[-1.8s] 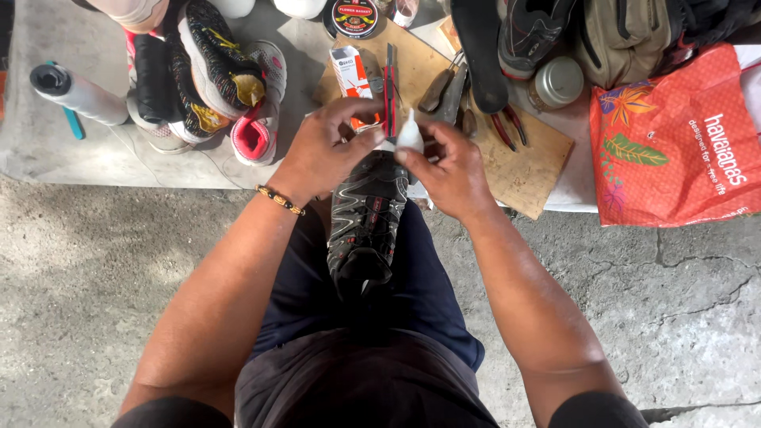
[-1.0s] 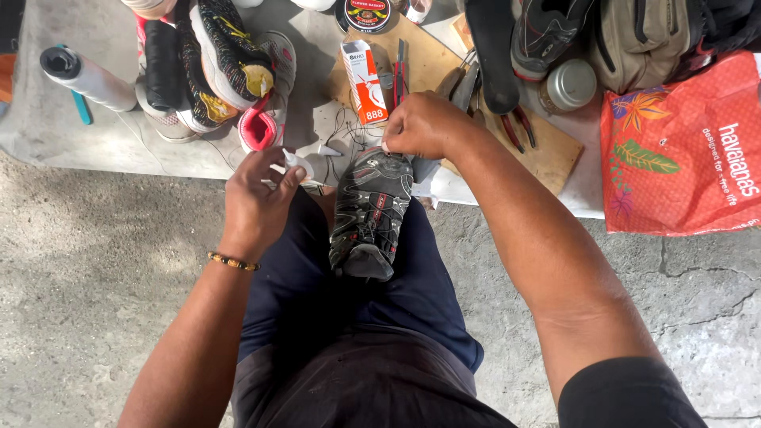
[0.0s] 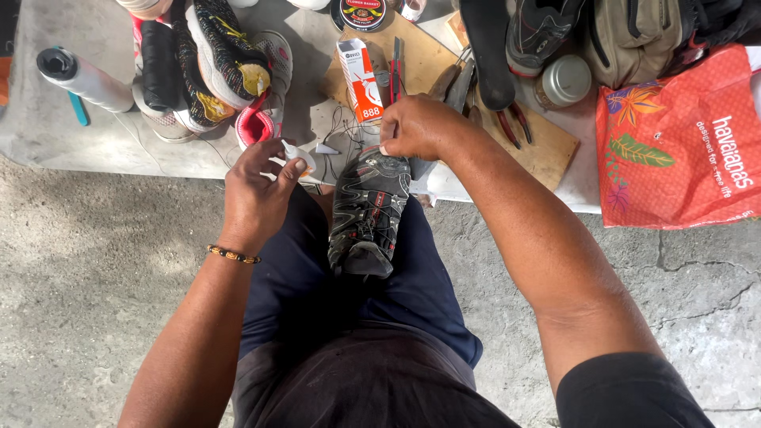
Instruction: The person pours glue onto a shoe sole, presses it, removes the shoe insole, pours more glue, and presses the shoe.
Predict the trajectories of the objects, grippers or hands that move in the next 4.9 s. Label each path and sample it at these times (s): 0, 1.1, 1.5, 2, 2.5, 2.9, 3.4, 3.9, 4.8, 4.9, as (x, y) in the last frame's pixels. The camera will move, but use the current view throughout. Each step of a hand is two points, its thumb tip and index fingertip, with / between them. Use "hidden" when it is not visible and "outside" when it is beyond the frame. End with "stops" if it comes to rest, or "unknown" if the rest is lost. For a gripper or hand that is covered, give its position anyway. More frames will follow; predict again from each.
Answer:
small white glue bottle: (300, 160) (298, 161) (298, 162) (300, 162) (301, 161) (300, 161) (300, 161) (300, 161) (310, 164) (333, 174)
left hand: (301, 158)/(286, 152) (302, 160)/(286, 154) (301, 162)/(287, 156) (302, 162)/(288, 154) (303, 161)/(289, 154) (303, 159)/(289, 152) (302, 159)/(288, 151) (301, 159)/(286, 151) (314, 167)/(299, 157) (340, 177)/(324, 164)
right hand: (388, 148)/(383, 143) (390, 140)/(384, 137) (386, 145)/(381, 136) (387, 148)/(383, 141) (386, 148)/(385, 142) (387, 148)/(385, 141) (388, 147)/(387, 141) (388, 146)/(387, 140) (399, 149)/(391, 142) (384, 184)/(382, 146)

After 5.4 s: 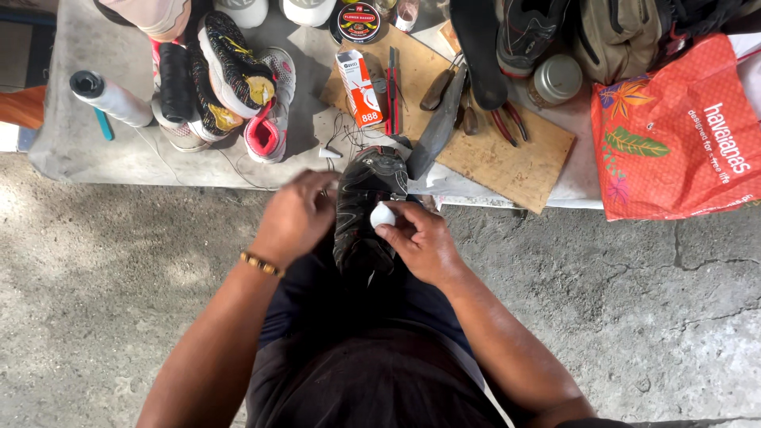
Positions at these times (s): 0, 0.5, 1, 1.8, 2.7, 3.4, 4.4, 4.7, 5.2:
small white glue bottle: (383, 215) (388, 214) (378, 212) (382, 205) (381, 196) (361, 141) (320, 39) (329, 42) (329, 42)
small white pointed glue cap: (328, 153) (322, 146) (315, 138) (358, 187) (361, 174) (348, 118) (319, 22) (329, 23) (329, 23)
left hand: (333, 196)/(340, 178) (314, 159)/(316, 158) (317, 142)/(319, 137) (360, 185)/(365, 174) (364, 173)/(370, 162) (361, 142)/(353, 127) (326, 52)/(315, 23) (347, 83)/(333, 57) (470, 191)/(474, 198)
right hand: (378, 225)/(382, 204) (385, 224)/(389, 201) (374, 220)/(377, 200) (375, 212)/(373, 196) (378, 202)/(369, 188) (395, 189)/(396, 164) (419, 228)/(403, 225) (416, 219)/(412, 208) (426, 230)/(428, 217)

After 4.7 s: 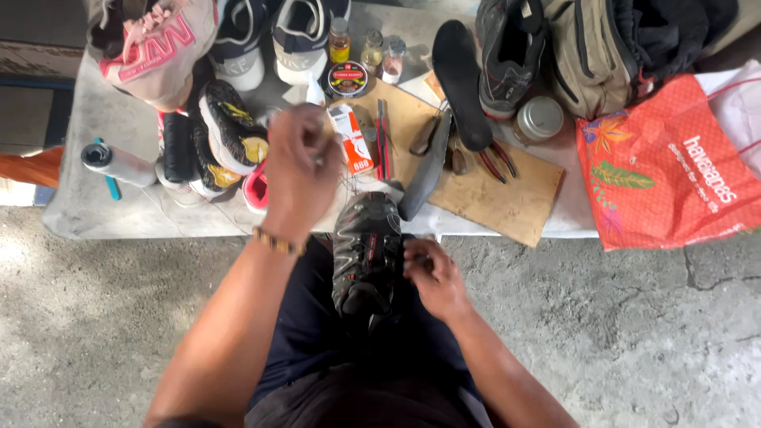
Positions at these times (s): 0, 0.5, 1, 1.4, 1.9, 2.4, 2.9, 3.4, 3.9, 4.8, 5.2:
black trail shoe with red and black sole: (366, 253) (366, 253) (366, 253) (366, 253) (369, 260) (395, 300) (386, 303) (381, 288) (307, 263) (317, 281) (321, 278)
left hand: (333, 141)/(319, 119) (443, 257)/(445, 265) outside/(528, 371) (394, 238)/(394, 240) (366, 234)/(344, 195) (388, 271)/(379, 194) (374, 222)/(379, 215) (365, 198)/(369, 191) (542, 392)/(613, 347) outside outside
right hand: (410, 260)/(406, 248) (423, 268)/(424, 254) (408, 264)/(413, 244) (403, 244)/(417, 222) (376, 228)/(400, 188) (402, 252)/(412, 195) (386, 258)/(394, 204) (373, 252)/(385, 197) (280, 275)/(281, 233) (285, 264)/(292, 221) (286, 259)/(295, 218)

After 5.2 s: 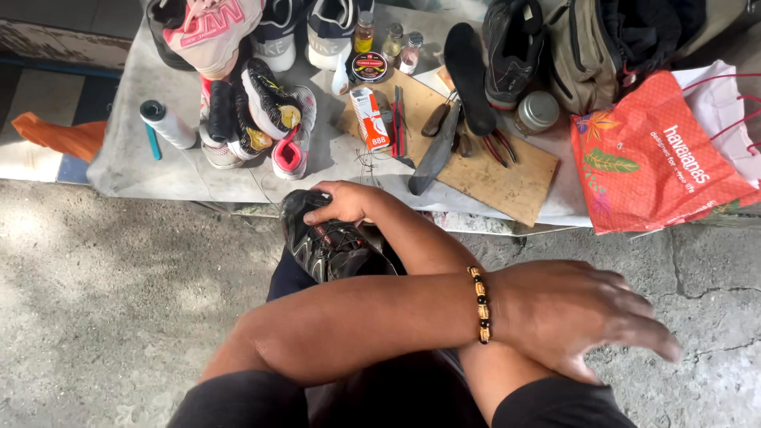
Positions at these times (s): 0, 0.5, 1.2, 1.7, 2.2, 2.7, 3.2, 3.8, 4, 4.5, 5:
black trail shoe with red and black sole: (333, 243) (344, 237) (400, 286) (419, 299) (404, 280) (389, 271) (395, 261) (401, 265) (398, 266) (391, 240) (388, 223)
left hand: (602, 388)/(679, 357) (575, 393)/(620, 332) (443, 253)/(446, 240) (433, 263)/(373, 183) (382, 223)/(365, 165) (346, 231)/(348, 187) (365, 222)/(359, 180) (358, 215)/(356, 189) (365, 214)/(364, 188) (377, 200)/(354, 186) (369, 185)/(346, 183)
right hand: (304, 219)/(311, 189) (321, 211)/(325, 195) (397, 202)/(404, 178) (449, 219)/(435, 197) (417, 297)/(415, 231) (432, 290)/(434, 241) (415, 290)/(421, 248) (427, 290)/(439, 248) (425, 290)/(436, 249) (411, 263)/(417, 240) (424, 178)/(424, 166)

